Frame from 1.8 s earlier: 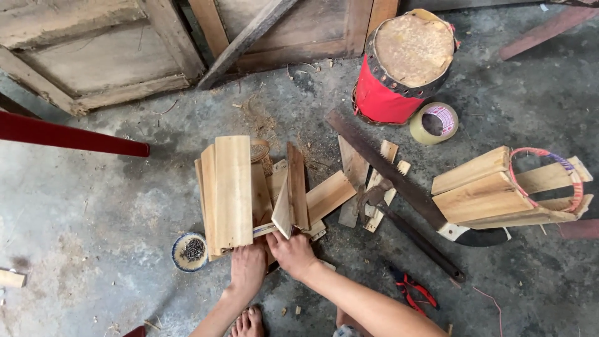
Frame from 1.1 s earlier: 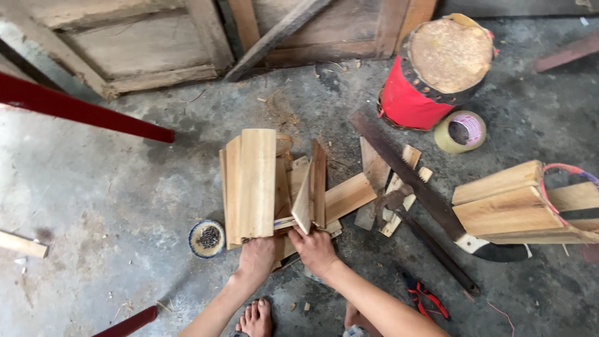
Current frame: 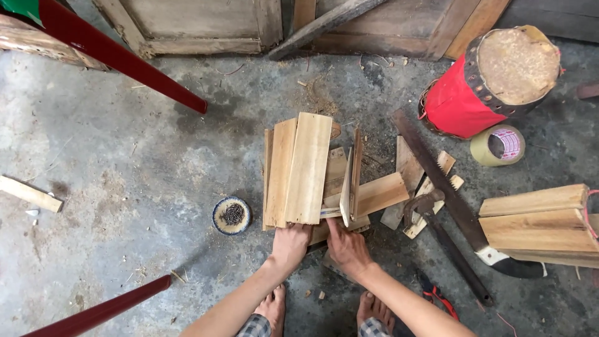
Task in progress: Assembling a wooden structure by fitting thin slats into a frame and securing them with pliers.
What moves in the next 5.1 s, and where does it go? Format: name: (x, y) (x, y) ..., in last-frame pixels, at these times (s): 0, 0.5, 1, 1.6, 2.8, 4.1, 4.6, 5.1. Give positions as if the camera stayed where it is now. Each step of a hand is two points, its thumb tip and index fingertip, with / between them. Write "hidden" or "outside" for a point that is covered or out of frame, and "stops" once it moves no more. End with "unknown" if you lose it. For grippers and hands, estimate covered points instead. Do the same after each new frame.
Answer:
left hand: (304, 231)/(305, 226) (302, 232)/(302, 230) (302, 233)/(305, 235) (304, 233)/(308, 232) (306, 229)/(310, 226) (278, 286)/(274, 275) (233, 217)/(233, 212) (230, 216)/(234, 211)

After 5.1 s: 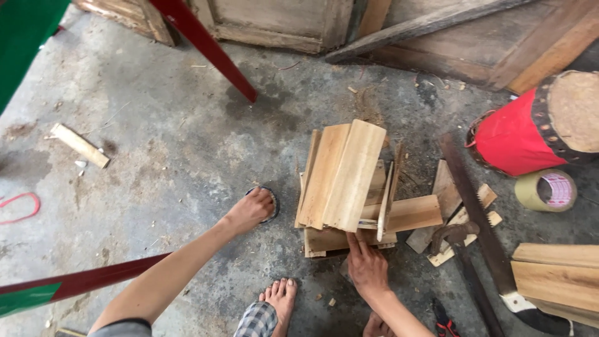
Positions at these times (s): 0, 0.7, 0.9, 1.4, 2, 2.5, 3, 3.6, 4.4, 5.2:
left hand: (259, 210)/(264, 205) (263, 206)/(264, 202) (260, 202)/(263, 198) (295, 157)/(282, 136) (365, 122)/(351, 128) (335, 123)/(333, 130) (340, 123)/(335, 128) (325, 239)/(312, 213) (337, 268)/(338, 250) (335, 250)/(337, 239)
right hand: (354, 253)/(352, 228) (353, 253)/(351, 228) (352, 254)/(350, 228) (354, 255)/(353, 229) (355, 256)/(354, 229) (356, 256)/(353, 227) (356, 254)/(355, 230) (358, 260)/(355, 233) (363, 265)/(351, 230) (418, 251)/(418, 245)

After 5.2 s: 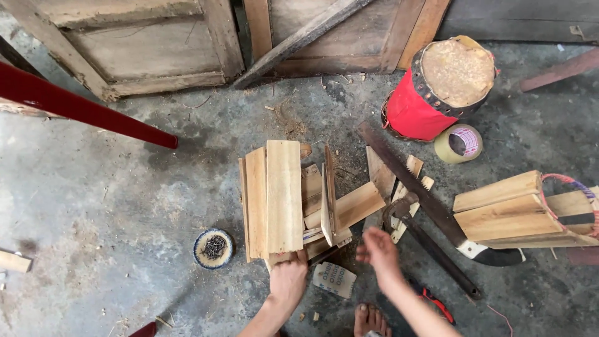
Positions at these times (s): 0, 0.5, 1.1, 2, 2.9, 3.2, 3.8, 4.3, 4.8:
wooden slat barrel frame: (290, 199) (281, 201) (279, 199) (272, 195) (279, 196) stops
left hand: (294, 263)/(293, 252) (291, 260)/(292, 244) (292, 252)/(294, 240) (293, 249)/(295, 235) (295, 251)/(300, 233) (301, 247)/(300, 237) (309, 245)/(303, 239) (301, 250)/(299, 254) (300, 248)/(300, 245)
right hand: (365, 236)/(366, 230) (355, 201)/(360, 197) (350, 195)/(369, 176) (338, 182)/(337, 157) (329, 184)/(328, 174) (330, 244)/(333, 229) (322, 244)/(325, 253) (325, 244)/(327, 253) (323, 245)/(322, 247)

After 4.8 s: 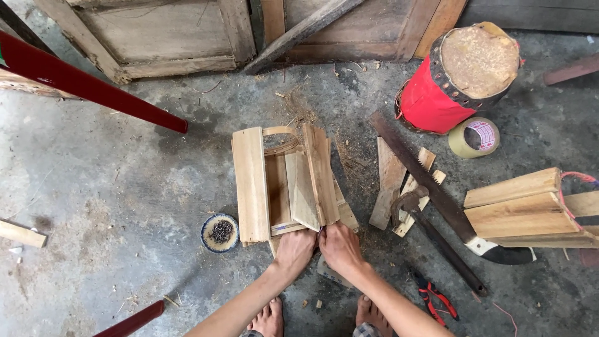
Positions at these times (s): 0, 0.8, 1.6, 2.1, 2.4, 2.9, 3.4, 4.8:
left hand: (304, 237)/(304, 234) (306, 240)/(312, 214) (303, 232)/(304, 218) (308, 236)/(306, 208) (305, 239)/(306, 216) (266, 254)/(254, 271) (268, 242)/(260, 226) (269, 140)/(283, 140)

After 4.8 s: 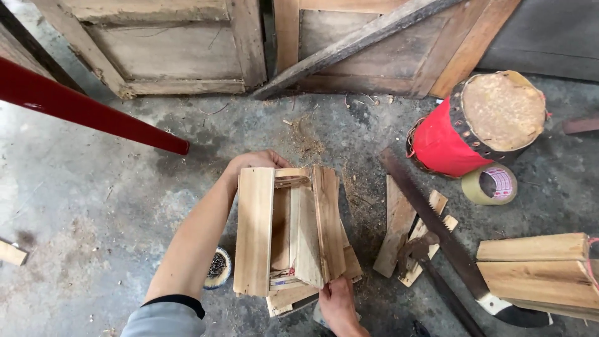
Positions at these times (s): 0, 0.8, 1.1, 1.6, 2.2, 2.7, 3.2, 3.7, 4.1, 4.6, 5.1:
wooden slat barrel frame: (288, 229) (289, 228) (290, 227) (290, 225) (291, 224) (291, 225) (295, 224) (294, 225) (296, 221) (299, 226) (301, 228)
left hand: (277, 175)/(291, 176) (274, 177)/(285, 180) (283, 174)/(280, 174) (279, 167)/(281, 170) (276, 167)/(280, 167) (288, 165)/(290, 174) (285, 151)/(286, 168) (264, 135)/(276, 145) (213, 280)/(215, 260) (263, 291)/(246, 259) (260, 289)/(251, 263)
right hand: (324, 286)/(325, 293) (327, 286)/(326, 297) (320, 284)/(322, 280) (324, 287)/(326, 283) (325, 284)/(323, 284) (325, 285)/(325, 287) (326, 283)/(325, 290) (325, 283)/(326, 285) (327, 279)/(323, 285) (327, 285)/(326, 289) (327, 292)/(324, 300)

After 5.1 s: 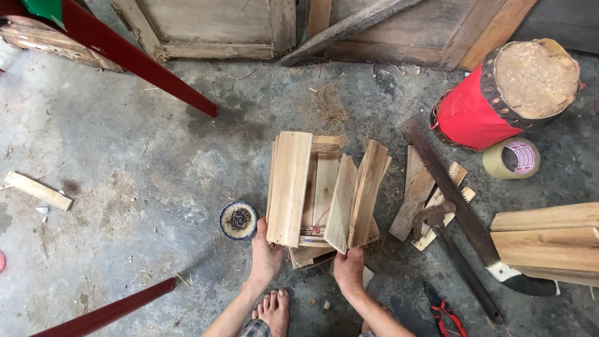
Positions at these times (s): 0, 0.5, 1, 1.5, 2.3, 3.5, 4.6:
left hand: (281, 242)/(273, 218) (281, 236)/(274, 222) (286, 240)/(272, 214) (294, 255)/(282, 252) (315, 249)/(320, 234) (311, 251)/(319, 237) (317, 247)/(314, 239)
right hand: (342, 253)/(339, 260) (339, 257)/(338, 264) (340, 248)/(345, 250) (340, 248)/(339, 246) (341, 248)/(337, 253) (336, 281)/(334, 246) (338, 268)/(335, 246)

